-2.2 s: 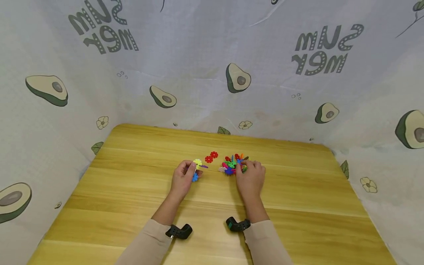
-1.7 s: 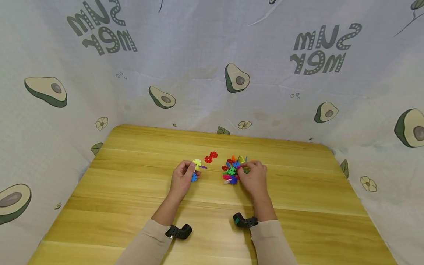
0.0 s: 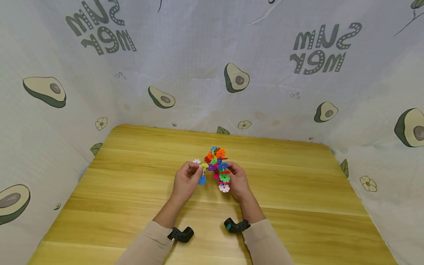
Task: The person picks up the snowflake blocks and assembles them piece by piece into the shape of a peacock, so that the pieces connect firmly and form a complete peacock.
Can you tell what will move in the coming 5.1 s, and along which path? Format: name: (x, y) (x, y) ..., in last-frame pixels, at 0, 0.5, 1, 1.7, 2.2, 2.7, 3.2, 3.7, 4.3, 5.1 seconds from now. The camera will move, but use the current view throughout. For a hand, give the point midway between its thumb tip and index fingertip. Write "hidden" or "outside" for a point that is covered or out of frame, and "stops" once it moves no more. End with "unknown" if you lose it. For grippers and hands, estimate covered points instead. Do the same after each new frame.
large multicolored snowflake block assembly: (219, 167) (218, 167) (219, 169) (219, 169) (221, 171) (244, 173) (240, 168) (245, 171) stops
small yellow, blue and purple block assembly: (203, 170) (204, 170) (204, 172) (205, 172) (211, 177) hidden hidden hidden hidden hidden
white snowflake block: hidden hidden hidden hidden hidden (186, 183) (185, 182) (178, 165) (187, 167) (189, 170)
purple snowflake block: hidden hidden hidden (188, 167) (188, 167) (188, 167) (188, 167) (188, 167) (195, 173) (193, 173)
left hand: (209, 169) (209, 170) (211, 171) (211, 172) (218, 173) (199, 171) (196, 184) (190, 169) (193, 168) (194, 170)
right hand: (231, 167) (230, 167) (228, 168) (230, 166) (234, 165) (261, 163) (258, 155) (199, 175) stops

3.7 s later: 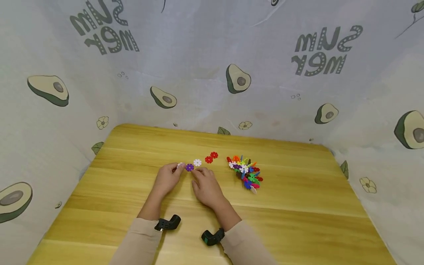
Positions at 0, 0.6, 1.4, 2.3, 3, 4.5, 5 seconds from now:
white snowflake block: (180, 165) (188, 167) (190, 170) (186, 165) (188, 167) stops
purple snowflake block: (189, 168) (196, 173) (194, 173) (191, 162) (191, 161) (193, 160) (186, 161)
right hand: (199, 175) (201, 174) (200, 176) (207, 170) (204, 171) (206, 169) (213, 167)

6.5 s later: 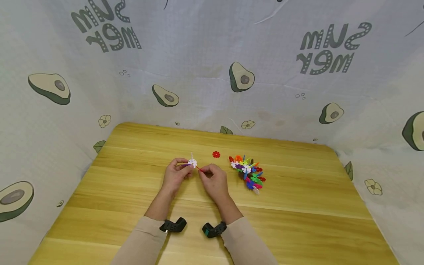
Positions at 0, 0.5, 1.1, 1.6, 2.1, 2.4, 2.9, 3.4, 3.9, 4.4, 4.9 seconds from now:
purple snowflake block: (185, 165) (186, 166) (187, 166) (181, 165) (182, 167) (182, 166) (184, 169) (187, 171) (190, 173) hidden hidden
white snowflake block: (192, 156) (192, 156) (192, 157) (186, 156) (184, 160) (184, 160) (188, 162) (190, 165) (192, 169) (192, 176) (188, 174)
red snowflake block: (199, 169) (199, 169) (198, 168) (193, 167) (195, 165) (195, 164) (198, 164) (198, 164) (199, 163) (196, 165) (193, 160)
red snowflake block: (216, 155) (216, 155) (216, 155) (212, 159) (212, 169) (208, 167) (203, 169) (203, 167) (203, 167) (203, 168) (199, 163)
left hand: (198, 165) (198, 166) (198, 165) (195, 164) (196, 166) (197, 164) (201, 167) (204, 167) (207, 166) (201, 164) (197, 163)
right hand: (207, 172) (206, 172) (206, 170) (215, 165) (219, 169) (213, 170) (208, 172) (209, 172) (210, 170) (209, 169) (250, 156)

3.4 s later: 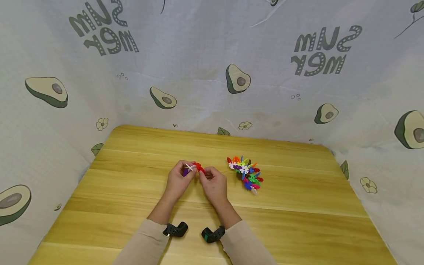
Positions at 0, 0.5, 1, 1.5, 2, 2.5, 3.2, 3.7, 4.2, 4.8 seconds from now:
large multicolored snowflake block assembly: (246, 172) (246, 172) (246, 172) (246, 172) (243, 171) (237, 174) (235, 176) (225, 169) (220, 170) (219, 170)
small yellow, blue and purple block assembly: hidden hidden hidden hidden hidden hidden hidden (238, 165) (232, 169) (230, 169)
white snowflake block: (192, 168) (194, 169) (192, 172) (189, 168) (188, 169) (190, 169) (195, 171) (193, 169) (198, 172) (202, 176)
white snowflake block: (188, 166) (190, 170) (190, 178) (187, 176) (187, 176) (188, 176) (193, 178) (193, 177) (200, 180) (203, 184)
left hand: (202, 169) (205, 167) (199, 165) (195, 164) (195, 164) (197, 164) (202, 166) (200, 165) (204, 169) (207, 172)
right hand: (207, 173) (208, 171) (207, 170) (248, 156) (257, 163) (255, 163) (250, 169) (240, 166) (235, 166) (233, 166)

